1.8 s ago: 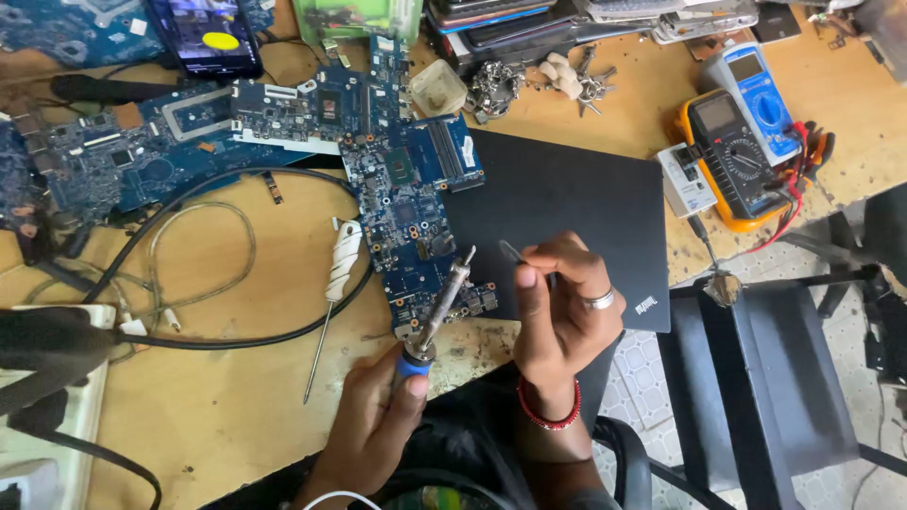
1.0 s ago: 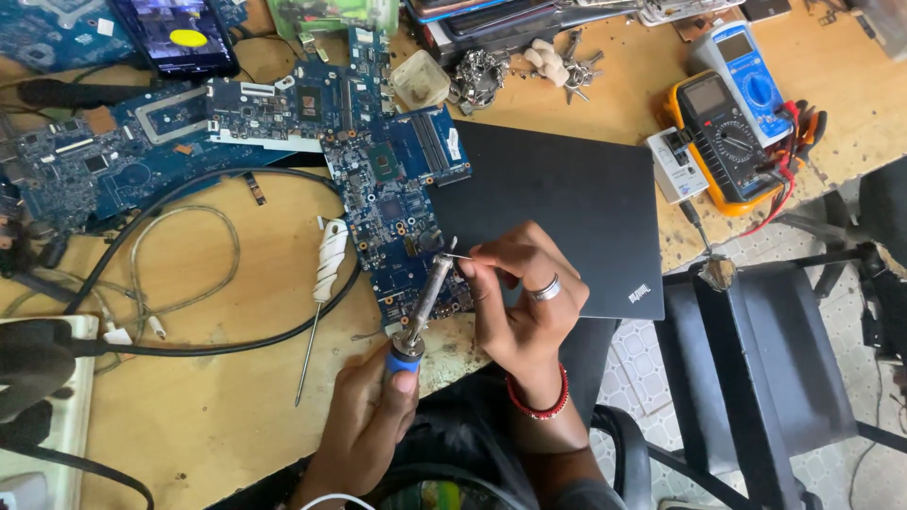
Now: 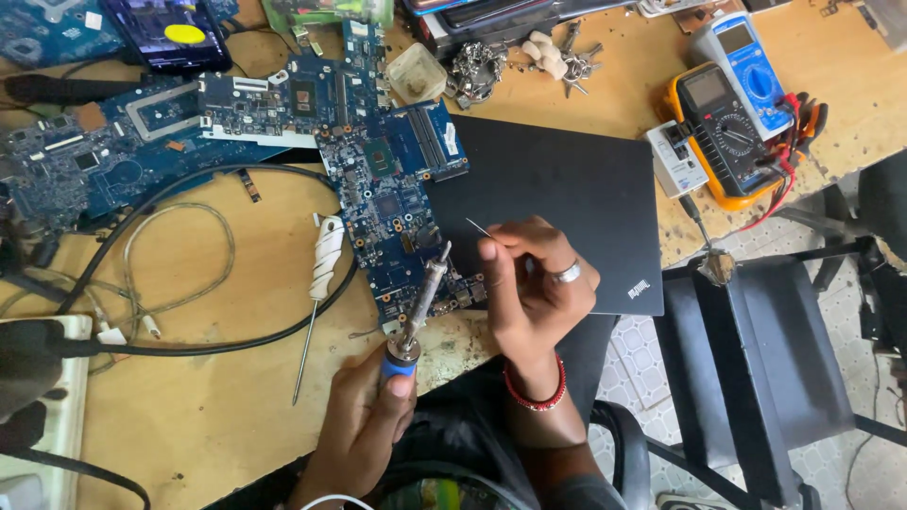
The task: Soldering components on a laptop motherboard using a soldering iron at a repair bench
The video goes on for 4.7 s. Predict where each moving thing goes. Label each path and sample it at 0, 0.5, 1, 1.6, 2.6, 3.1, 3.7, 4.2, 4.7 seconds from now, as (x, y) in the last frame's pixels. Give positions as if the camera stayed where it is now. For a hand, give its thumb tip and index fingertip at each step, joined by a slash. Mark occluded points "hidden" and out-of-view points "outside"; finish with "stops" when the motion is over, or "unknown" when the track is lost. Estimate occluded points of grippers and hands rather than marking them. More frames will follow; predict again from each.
blue-handled soldering iron: (401, 354) (402, 352) (420, 354) stops
small metal scalpel blade: (483, 231) (490, 247) (501, 246) (510, 236) (514, 264) (517, 242) (507, 248) (500, 262) (507, 247)
left hand: (408, 372)/(407, 403) (414, 370)/(417, 397) (425, 373)/(424, 392) (438, 376)/(423, 386) (445, 377)/(431, 383) (446, 378)/(425, 387) (445, 377)/(428, 381) (442, 377)/(434, 375) (438, 376)/(433, 371)
right hand: (488, 238)/(493, 242) (505, 250)/(503, 248) (519, 244)/(505, 251) (528, 244)/(525, 255) (532, 271)/(528, 271) (532, 247)/(527, 246) (525, 254)/(516, 262) (520, 267)/(509, 273) (526, 257)/(519, 257)

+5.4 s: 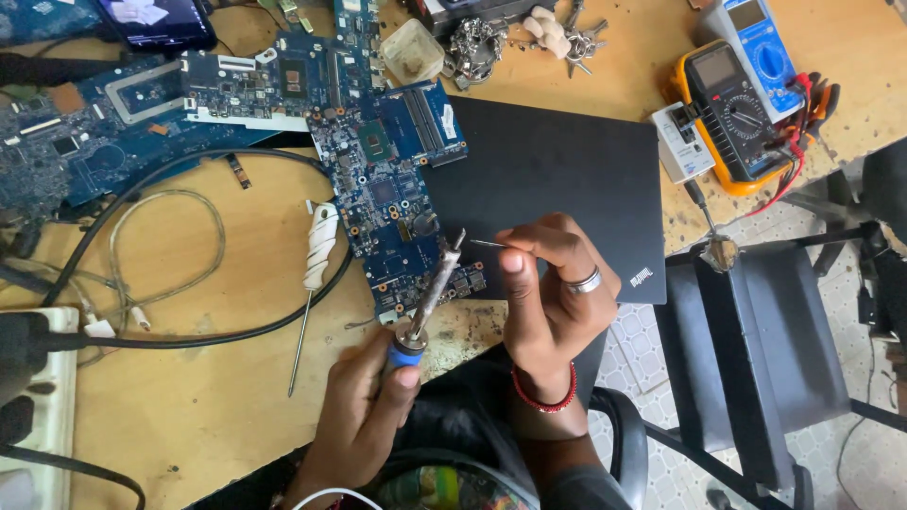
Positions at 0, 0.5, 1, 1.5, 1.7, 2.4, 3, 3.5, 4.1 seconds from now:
blue-handled soldering iron: (408, 344) (409, 353) (400, 351) (374, 341) (371, 342) (337, 334) (537, 221) (490, 246) (461, 264)
small metal scalpel blade: (489, 244) (481, 244) (489, 199) (489, 236) (490, 249) stops
left hand: (414, 363)/(423, 381) (410, 367)/(421, 389) (401, 364)/(419, 384) (374, 359)/(401, 381) (369, 362)/(403, 381) (276, 419)/(393, 311) (387, 358)/(377, 340) (398, 327)/(363, 306) (391, 320)/(374, 301)
right hand: (509, 248)/(506, 247) (500, 246)/(496, 251) (510, 198)/(497, 210) (506, 209)/(482, 196) (521, 228)/(511, 211) (351, 420)/(332, 412) (524, 271)/(554, 272) (503, 275)/(546, 251) (474, 287)/(517, 270)

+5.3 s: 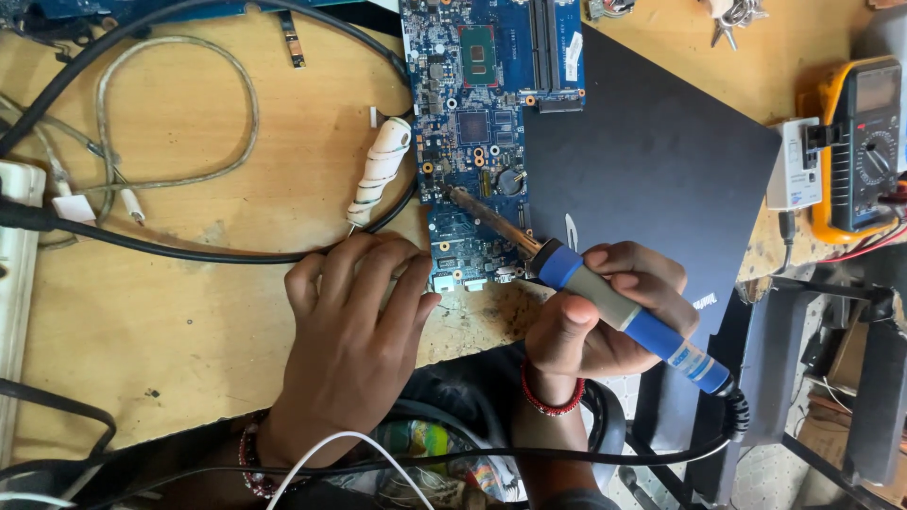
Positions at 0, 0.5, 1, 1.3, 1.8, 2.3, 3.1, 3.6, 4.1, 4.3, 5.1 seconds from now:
blue-handled soldering iron: (560, 266) (566, 272) (583, 267) (585, 246) (552, 272) (550, 268) (550, 268) (550, 270) (549, 271) (547, 273) (565, 286)
right hand: (582, 314)/(626, 289) (586, 322)/(638, 296) (591, 313)/(642, 314) (578, 296)/(637, 307) (572, 324)/(622, 309) (573, 323)/(617, 302) (575, 330)/(632, 292) (578, 333)/(647, 289) (578, 339)/(645, 300) (575, 341)/(640, 300) (597, 348)/(649, 326)

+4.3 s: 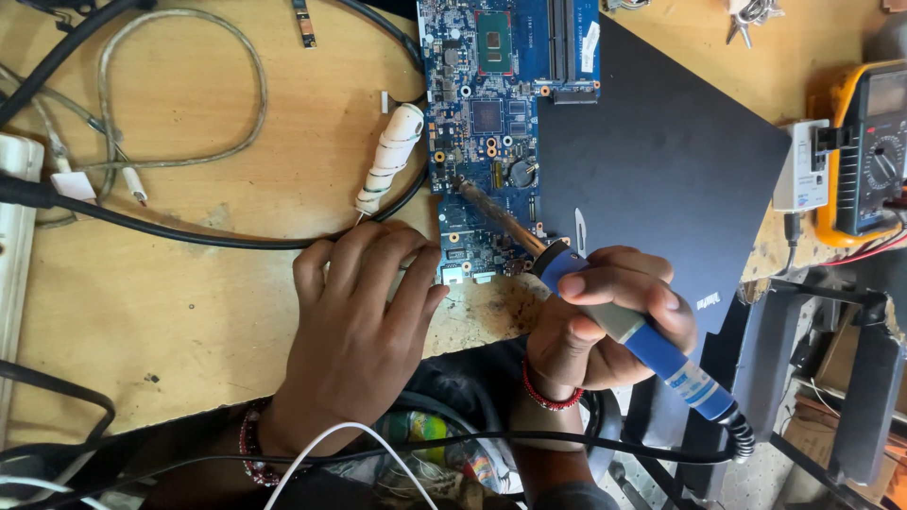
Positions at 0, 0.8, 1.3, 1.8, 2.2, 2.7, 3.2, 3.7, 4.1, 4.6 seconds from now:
blue-handled soldering iron: (563, 268) (581, 282) (565, 272) stops
right hand: (590, 337)/(658, 298) (613, 345)/(665, 324) (595, 335)/(644, 309) (594, 337)/(642, 314) (593, 337)/(640, 310) (593, 337)/(643, 311) (594, 337)/(643, 311) (593, 334)/(641, 312) (596, 335)/(644, 313) (592, 334)/(635, 310)

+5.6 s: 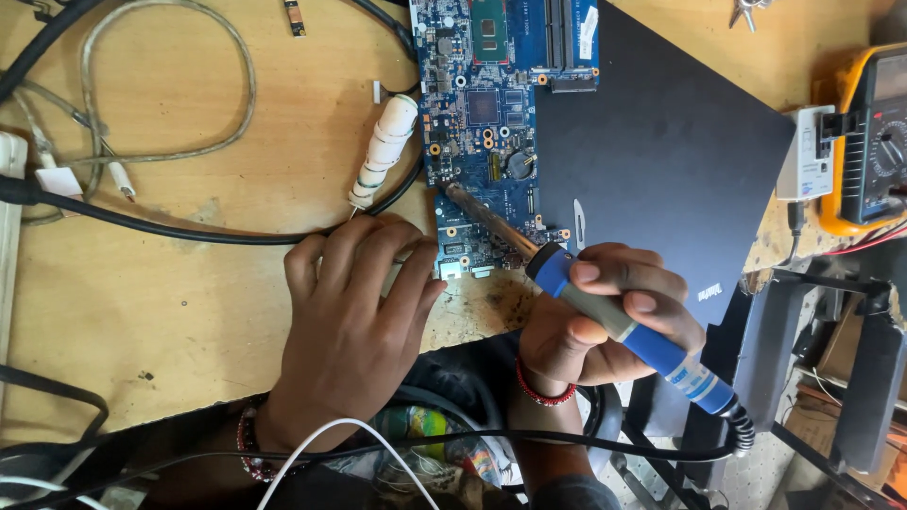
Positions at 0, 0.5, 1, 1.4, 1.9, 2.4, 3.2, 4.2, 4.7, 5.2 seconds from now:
blue-handled soldering iron: (554, 269) (553, 269) (543, 278) (542, 280) (543, 281) (559, 285) (623, 289) (615, 288) stops
left hand: (438, 273)/(431, 253) (438, 273)/(433, 251) (438, 278)/(432, 254) (437, 275)/(431, 253) (437, 276)/(431, 252) (436, 275)/(430, 253) (444, 275)/(434, 251) (448, 277)/(433, 251) (449, 279)/(434, 250) (441, 271)/(458, 247)
right hand: (589, 333)/(632, 311) (587, 330)/(632, 309) (568, 347)/(615, 327) (565, 349)/(613, 326) (567, 350)/(614, 326) (587, 352)/(638, 332) (668, 343)/(737, 338) (676, 332)/(730, 317) stops

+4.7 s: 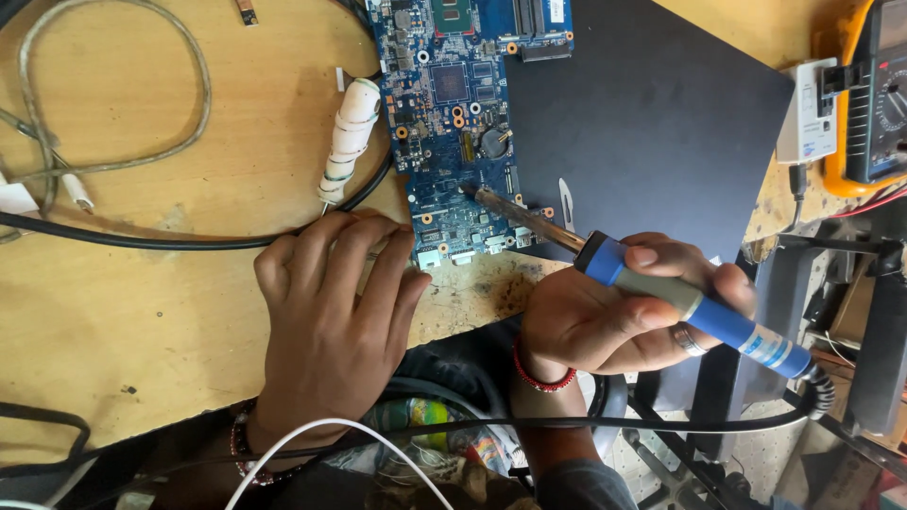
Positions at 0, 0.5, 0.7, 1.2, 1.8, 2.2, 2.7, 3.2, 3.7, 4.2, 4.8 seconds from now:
left hand: (430, 268)/(412, 239) (422, 260)/(436, 235) (420, 263)/(433, 233) (418, 265)/(430, 229) stops
right hand: (666, 304)/(717, 290) (663, 310)/(719, 287) (661, 303)/(723, 286) (663, 304)/(721, 290) (655, 318)/(719, 301) (651, 316)/(715, 301) (650, 324)/(714, 301) stops

